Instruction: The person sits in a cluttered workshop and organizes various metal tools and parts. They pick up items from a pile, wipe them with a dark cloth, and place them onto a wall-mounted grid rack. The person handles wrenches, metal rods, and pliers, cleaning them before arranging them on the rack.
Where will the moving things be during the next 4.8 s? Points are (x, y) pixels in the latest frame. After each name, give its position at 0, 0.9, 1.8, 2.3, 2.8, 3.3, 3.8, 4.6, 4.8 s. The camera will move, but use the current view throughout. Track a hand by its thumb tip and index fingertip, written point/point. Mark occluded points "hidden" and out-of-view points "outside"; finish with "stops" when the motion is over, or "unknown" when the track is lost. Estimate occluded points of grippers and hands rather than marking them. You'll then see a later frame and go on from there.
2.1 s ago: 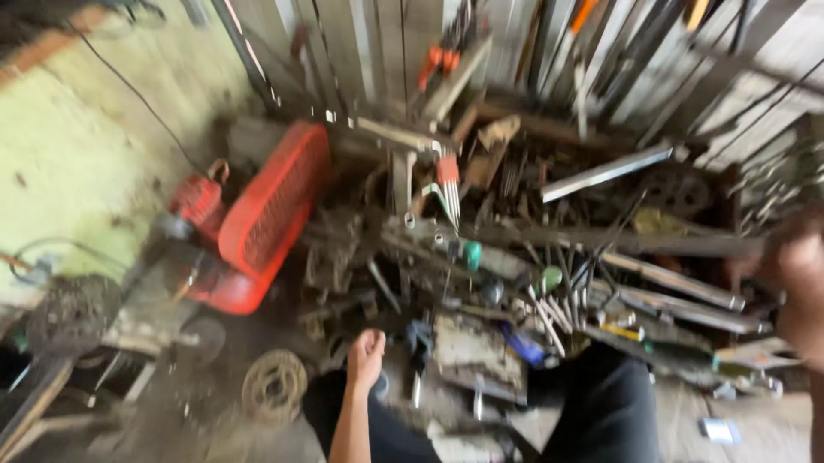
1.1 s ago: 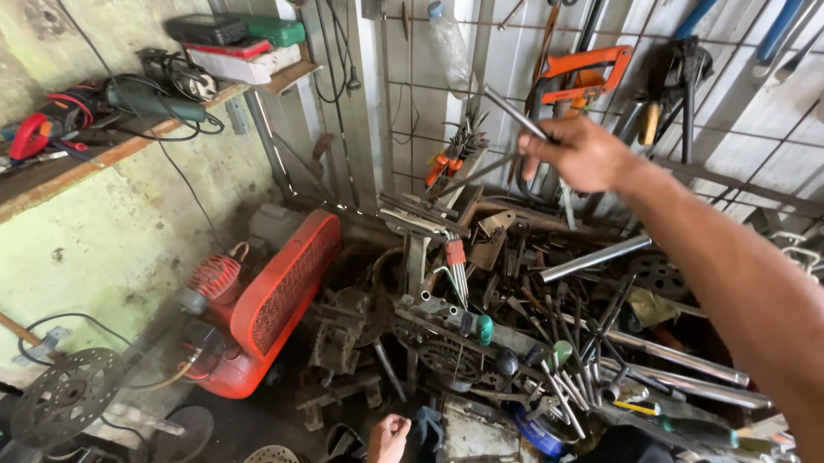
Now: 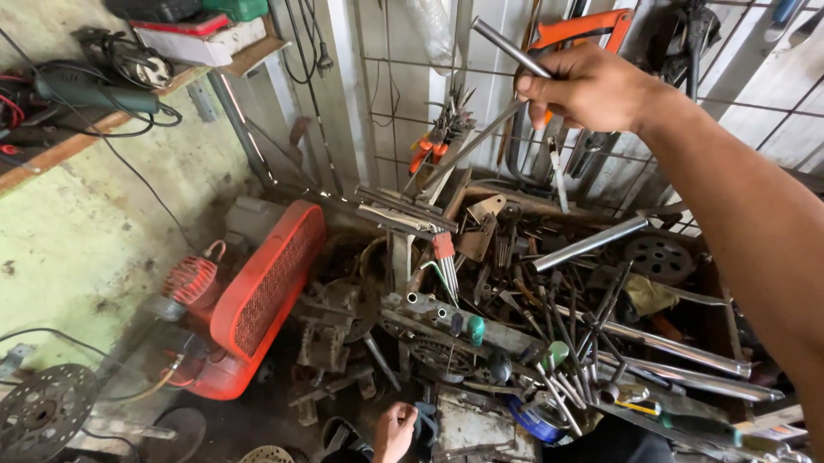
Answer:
large T-handle socket wrench: (487, 131) (404, 171) hidden hidden hidden hidden hidden hidden hidden
left hand: (414, 407)/(411, 409) (425, 415)/(422, 419) (428, 409)/(426, 410) (409, 401)/(404, 397) (411, 415)/(407, 412) (394, 417)/(388, 418) (401, 437)/(382, 441) (408, 423)/(395, 412) (367, 409)/(349, 399)
right hand: (520, 87)/(535, 114) (412, 178)/(416, 174) (373, 269)/(370, 254) unknown

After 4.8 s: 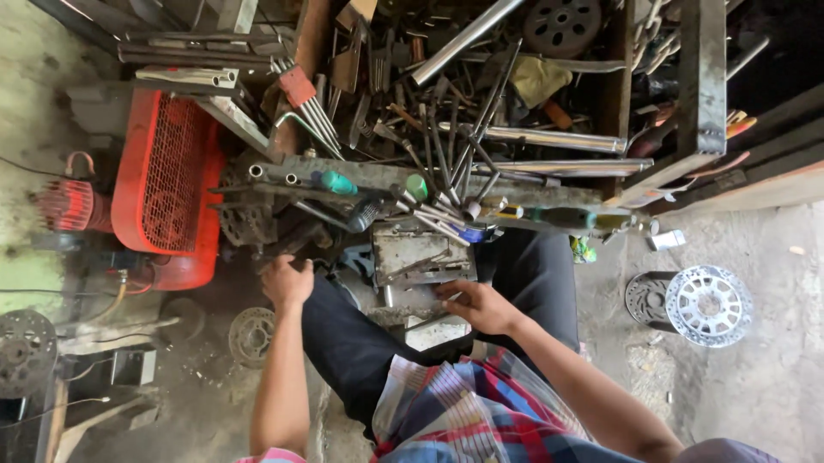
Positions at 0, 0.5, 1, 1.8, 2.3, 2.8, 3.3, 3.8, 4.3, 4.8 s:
slim T-handle socket wrench: hidden (462, 179) (462, 179) (468, 183) (466, 179) (466, 173) (462, 170) (465, 176) (467, 168) (467, 155)
left hand: (310, 259)/(291, 255) (311, 256)/(298, 255) (312, 250)/(300, 249) (312, 249)/(303, 248) (430, 236)/(424, 217) (406, 228)/(429, 211) (411, 227)/(429, 210) (448, 223)/(445, 218) (439, 232)/(440, 218) (432, 235)/(436, 209)
right hand: (446, 304)/(439, 289) (450, 273)/(451, 262) (433, 223)/(449, 225) (442, 226)/(463, 225) (441, 231)/(469, 226) (432, 249)/(439, 239) (430, 258)/(432, 244) (443, 249)/(444, 241) (445, 237)/(447, 224) (518, 209)/(522, 196)

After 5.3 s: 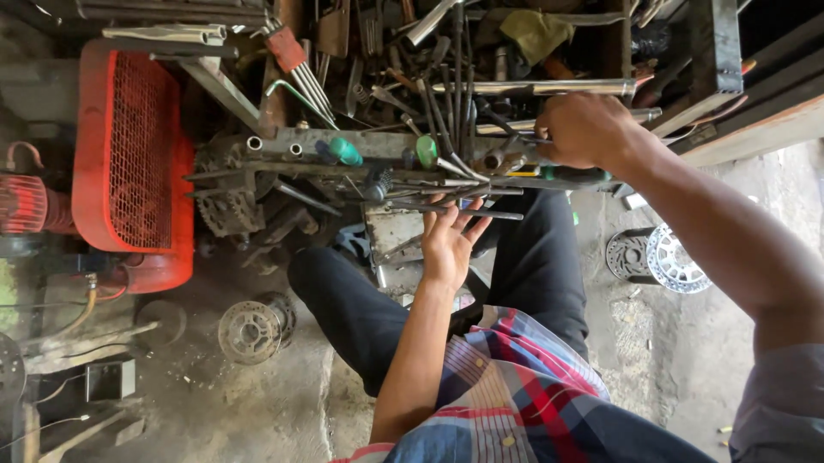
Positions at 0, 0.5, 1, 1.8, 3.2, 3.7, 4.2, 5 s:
Y-shaped socket wrench: (519, 136) (561, 79) outside hidden hidden hidden hidden hidden
left hand: (452, 208)/(446, 186) (448, 215)/(454, 191) (425, 259)/(407, 246) (352, 283)/(333, 282) (357, 279)/(337, 283) (354, 276)/(334, 279) (360, 281)/(343, 284) (359, 269)/(345, 271)
right hand: (533, 152)/(542, 138) (565, 89)/(567, 80) outside unknown

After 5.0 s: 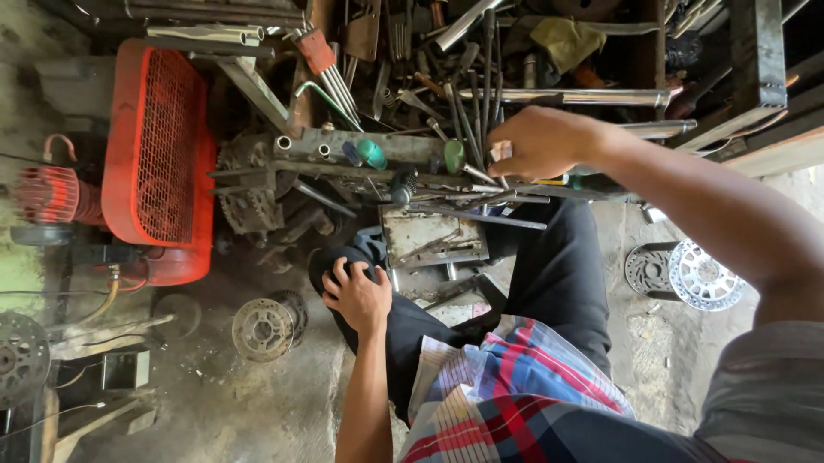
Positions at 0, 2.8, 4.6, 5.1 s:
right hand: (489, 171)/(493, 155) outside (521, 51)/(518, 34) (516, 98)/(513, 83)

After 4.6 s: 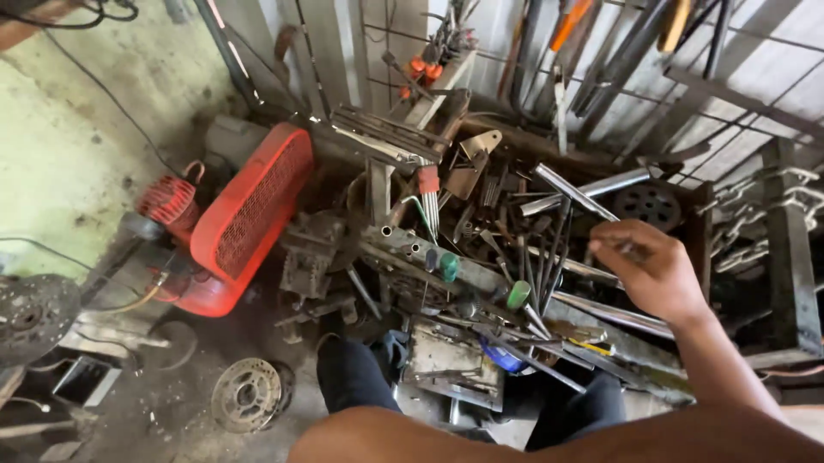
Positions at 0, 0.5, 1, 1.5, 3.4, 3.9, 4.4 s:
dark T-handle socket wrench: (558, 257) (558, 257) (558, 257) (569, 272) (510, 22) (444, 16) (419, 78)
right hand: (598, 249)/(597, 237) (583, 279)/(582, 267) (582, 313)/(584, 297) (571, 330)/(573, 314) outside outside (420, 47)/(423, 50)

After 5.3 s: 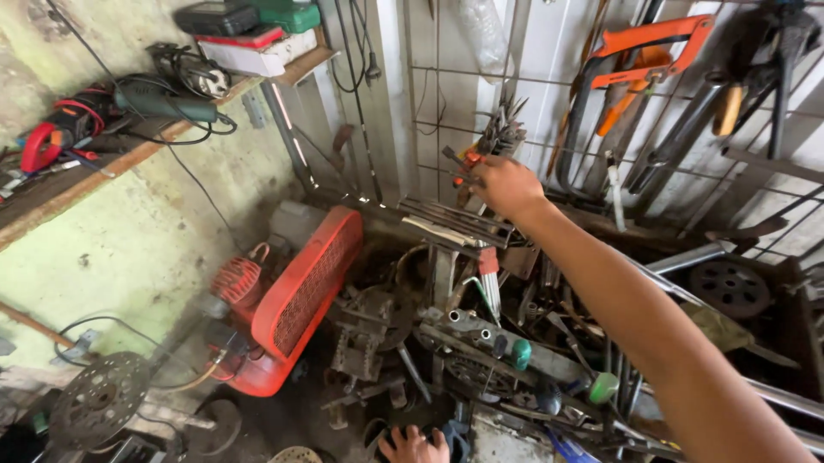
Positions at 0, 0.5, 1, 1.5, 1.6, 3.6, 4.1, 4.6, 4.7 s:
thin steel T-handle wrench: (677, 375) (677, 375) (703, 381) (699, 378) (699, 377) (532, 159) (496, 175) (493, 171) (493, 167)
right hand: (475, 192)/(481, 178) (632, 286)/(636, 274) (673, 429)/(669, 422) (661, 446)/(648, 435) (658, 449)/(642, 432) (532, 132)/(543, 133) (501, 169)/(510, 163) (492, 194)/(500, 184) (490, 192)/(503, 175)

